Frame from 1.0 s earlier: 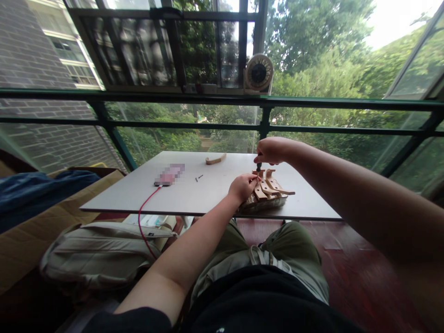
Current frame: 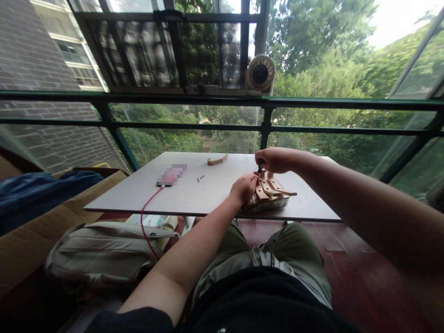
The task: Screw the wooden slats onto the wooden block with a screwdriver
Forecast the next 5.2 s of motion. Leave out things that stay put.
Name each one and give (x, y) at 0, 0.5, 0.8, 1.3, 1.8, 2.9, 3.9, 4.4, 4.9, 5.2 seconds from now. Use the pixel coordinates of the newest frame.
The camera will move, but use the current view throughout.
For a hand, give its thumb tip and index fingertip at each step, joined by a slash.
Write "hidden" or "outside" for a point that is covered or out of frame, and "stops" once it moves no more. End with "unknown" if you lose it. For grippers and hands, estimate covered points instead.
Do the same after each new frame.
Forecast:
right hand: (264, 166)/(259, 167) (261, 168)/(261, 166) (253, 168)/(261, 165) (250, 166)/(261, 164) (255, 167)/(262, 164) (263, 169)/(254, 162) (256, 163)/(266, 166) (257, 163)/(270, 166) (261, 170)/(272, 167) (262, 171)/(272, 166)

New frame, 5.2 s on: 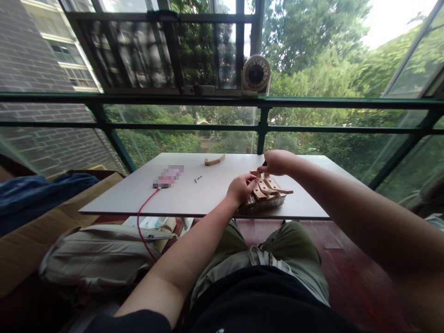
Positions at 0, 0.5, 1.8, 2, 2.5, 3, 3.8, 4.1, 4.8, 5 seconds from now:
black-handled screwdriver: (264, 166) (255, 165) (249, 168) stops
right hand: (258, 171)/(268, 166) (254, 172)/(255, 166) (246, 173)/(251, 172) (246, 174)/(251, 173) (245, 173)/(251, 173) (246, 173)/(251, 173) (251, 176)/(248, 167) stops

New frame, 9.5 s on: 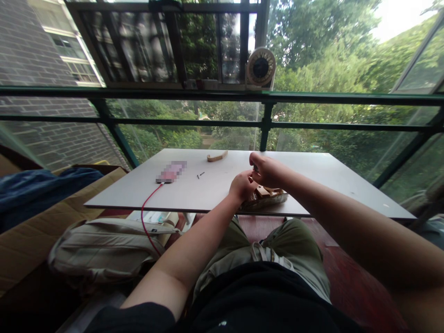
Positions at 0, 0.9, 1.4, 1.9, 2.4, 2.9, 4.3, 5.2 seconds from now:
black-handled screwdriver: (253, 166) (253, 167) (253, 167) (253, 167) (256, 165) (260, 160) (262, 162) (258, 163)
right hand: (254, 173)/(250, 165) (253, 174)/(250, 165) (252, 174)/(250, 165) (252, 175)/(249, 166) (257, 171)/(254, 164) (255, 163)/(261, 162) (253, 161)/(269, 163) (257, 162)/(261, 161)

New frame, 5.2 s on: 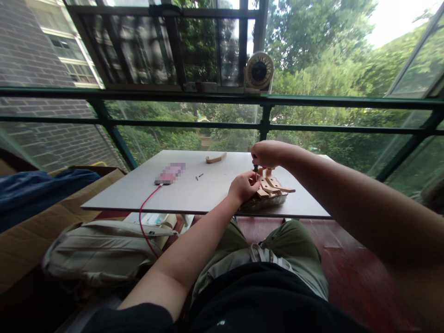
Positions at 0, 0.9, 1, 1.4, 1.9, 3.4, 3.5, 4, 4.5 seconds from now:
right hand: (255, 163)/(259, 162) (256, 163)/(262, 166) (256, 163)/(262, 166) (254, 163)/(261, 165) (257, 160)/(269, 167) (245, 167)/(257, 166) (244, 168)/(256, 166) (246, 167)/(256, 166) (250, 163)/(256, 160)

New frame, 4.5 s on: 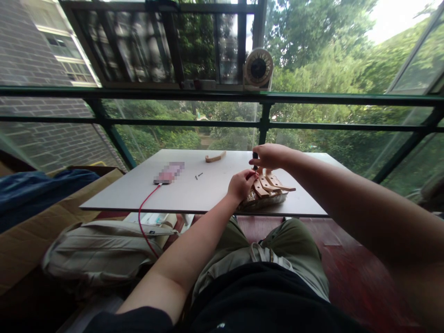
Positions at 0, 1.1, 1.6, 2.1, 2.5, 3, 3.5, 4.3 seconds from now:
right hand: (250, 162)/(256, 158) (252, 162)/(251, 158) (246, 163)/(251, 158) (255, 167)/(253, 161) (259, 167)/(259, 165) (251, 161)/(262, 164) unknown

